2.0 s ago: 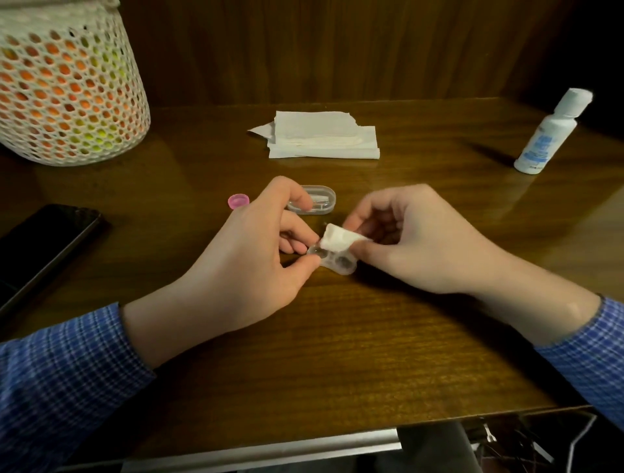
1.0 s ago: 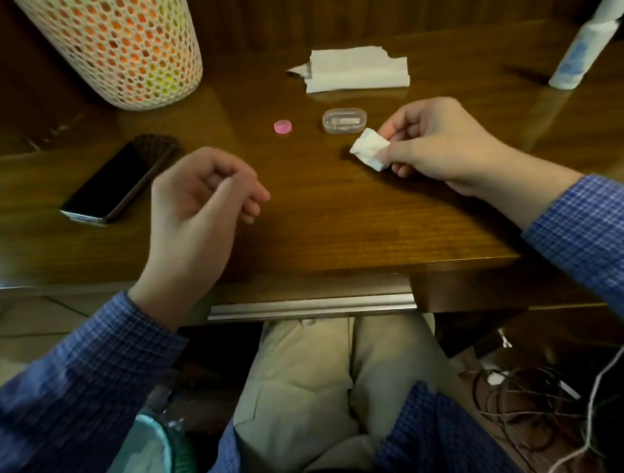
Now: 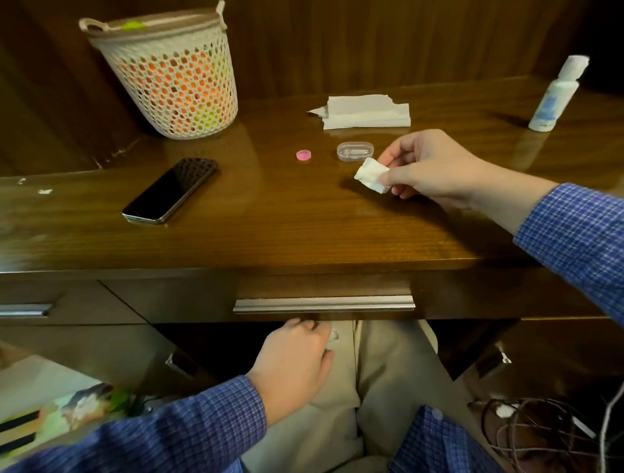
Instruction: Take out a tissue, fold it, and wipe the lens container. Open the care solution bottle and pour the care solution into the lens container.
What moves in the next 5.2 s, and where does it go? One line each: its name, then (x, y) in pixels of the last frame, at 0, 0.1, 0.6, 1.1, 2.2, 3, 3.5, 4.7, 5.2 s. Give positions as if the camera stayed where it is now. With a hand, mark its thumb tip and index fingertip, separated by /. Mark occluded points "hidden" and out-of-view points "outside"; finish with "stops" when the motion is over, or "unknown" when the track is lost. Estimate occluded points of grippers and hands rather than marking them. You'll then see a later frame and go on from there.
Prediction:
clear two-well contact lens case: (329, 335) (330, 338) (349, 307) (332, 160) (328, 149) (408, 176) (385, 180) (348, 189) (348, 189)
small folded white tissue: (372, 176) (373, 175) (371, 166) (369, 129) (298, 129) stops
white care solution bottle: (557, 97) (557, 97) (557, 97) (557, 97) (557, 97) (558, 96) (532, 89) (369, 138) (367, 138)
left hand: (336, 341)/(335, 322) (338, 339)/(337, 322) (366, 313)/(373, 293) (340, 164)/(345, 149) (337, 155)/(341, 139) (417, 178)/(423, 161) (390, 184)/(402, 160) (335, 104)/(356, 103) (330, 109)/(354, 114)
right hand: (380, 180)/(376, 169) (380, 180)/(377, 168) (375, 169)/(373, 159) (373, 127)/(377, 120) (335, 97)/(331, 97) (530, 109)/(586, 91) (512, 92)/(536, 80) (360, 128)/(350, 152) (361, 131)/(347, 149)

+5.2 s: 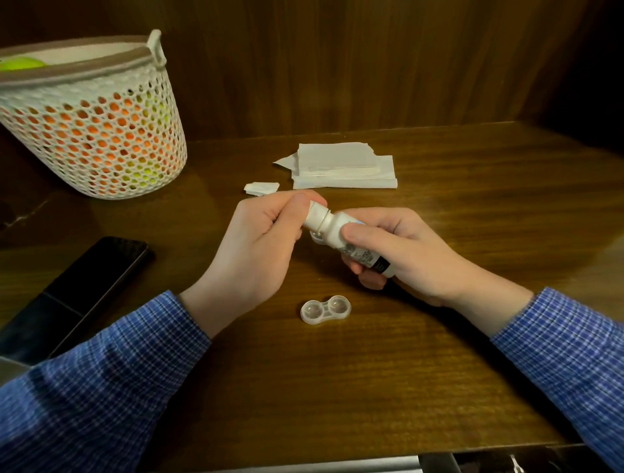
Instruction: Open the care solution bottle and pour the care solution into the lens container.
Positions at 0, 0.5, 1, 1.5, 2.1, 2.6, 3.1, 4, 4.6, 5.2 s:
white care solution bottle: (350, 238) (368, 195) (390, 213) (355, 243) (335, 249) (335, 253) stops
left hand: (299, 196)/(331, 207) (311, 194)/(336, 195) (319, 249)/(327, 236) (330, 319)/(335, 262) (327, 309)/(326, 261) stops
right hand: (342, 229)/(322, 245) (380, 186)/(348, 182) (394, 176)/(361, 195) (343, 218)/(334, 231) (323, 228)/(326, 234) (324, 230)/(328, 233) (325, 230)/(329, 234) (324, 233)/(327, 233) (324, 234)/(327, 233) (323, 235)/(329, 242)

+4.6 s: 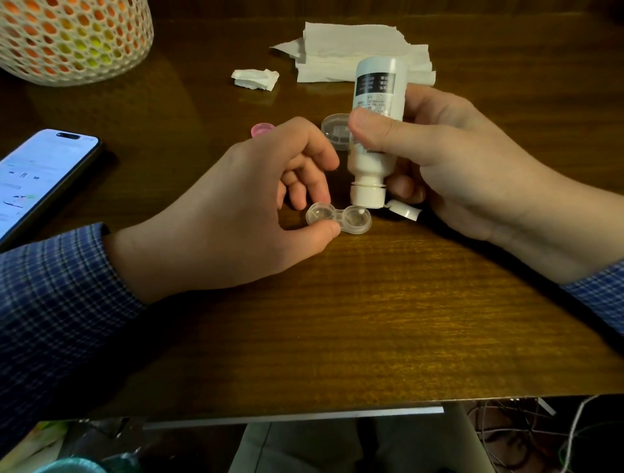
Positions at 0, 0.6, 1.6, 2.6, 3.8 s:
right hand: (349, 120)/(351, 122) (347, 121)/(353, 136) (350, 111)/(358, 138) (358, 104)/(356, 135) (356, 106)/(351, 134)

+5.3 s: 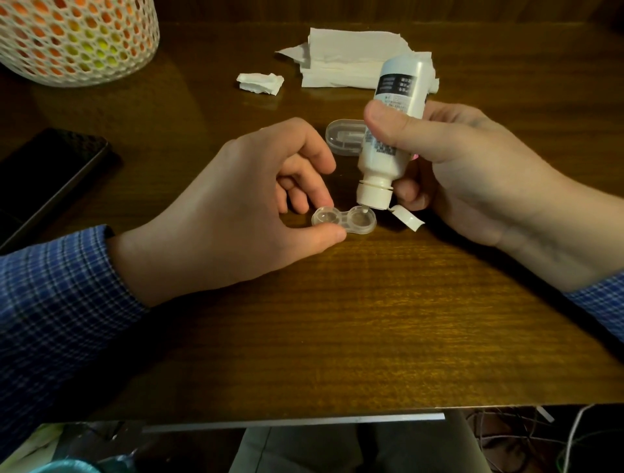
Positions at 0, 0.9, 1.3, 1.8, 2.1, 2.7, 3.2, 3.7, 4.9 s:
white care solution bottle: (392, 130) (390, 132) (391, 131) (392, 130) (401, 125) (392, 132) (393, 130) (406, 121) (405, 122)
left hand: (356, 232)/(340, 168) (355, 236)/(340, 169) (356, 233)/(340, 166) (356, 233)/(340, 166) (354, 231)/(338, 169) (354, 233)/(338, 169) (356, 233)/(340, 168) (357, 228)/(337, 167) (362, 262)/(353, 174)
right hand: (370, 108)/(360, 134) (361, 107)/(358, 134) (368, 107)/(358, 134) (370, 105)/(360, 132) (374, 92)/(370, 134) (365, 106)/(359, 132) (371, 105)/(361, 130) (383, 84)/(377, 119) (380, 90)/(373, 128)

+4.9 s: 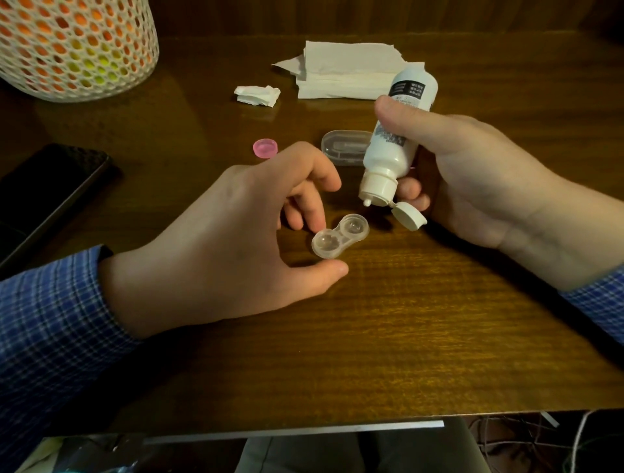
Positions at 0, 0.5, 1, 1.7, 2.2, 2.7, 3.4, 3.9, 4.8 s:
clear two-well contact lens case: (340, 236) (353, 240) (360, 240) (346, 233) stops
white care solution bottle: (398, 134) (400, 133) (400, 135) (391, 144) (388, 145) (388, 146) (387, 147) (391, 139) (391, 141)
left hand: (358, 271)/(347, 185) (343, 253)/(346, 183) (367, 248)/(365, 165) (361, 245)/(350, 169) (359, 245)/(348, 174) (361, 245)/(350, 174) (359, 245)/(348, 174) (361, 242)/(347, 161) (361, 243)/(348, 165)
right hand: (372, 104)/(367, 139) (375, 99)/(368, 131) (373, 100)/(366, 136) (365, 120)/(356, 143) (365, 122)/(354, 147) (363, 124)/(355, 146) (361, 125)/(357, 154) (368, 115)/(359, 141) (370, 119)/(359, 140)

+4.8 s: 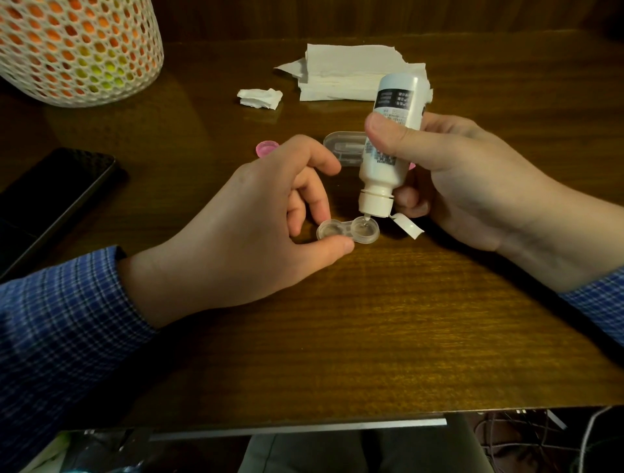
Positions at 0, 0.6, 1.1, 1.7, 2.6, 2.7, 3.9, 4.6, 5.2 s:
white care solution bottle: (391, 142) (396, 140) (395, 139) (390, 145) (390, 144) (390, 145) (392, 144) (446, 79) (423, 86)
left hand: (363, 242)/(349, 166) (362, 243)/(347, 169) (363, 243)/(347, 168) (363, 242)/(346, 170) (362, 243)/(346, 170) (361, 243)/(348, 171) (359, 244)/(346, 169) (479, 119)/outside outside
right hand: (370, 120)/(359, 142) (371, 108)/(366, 146) (370, 110)/(363, 142) (367, 122)/(362, 145) (370, 122)/(362, 146) (367, 122)/(362, 148) (371, 121)/(362, 147) (454, 40)/(384, 68) (449, 56)/(378, 69)

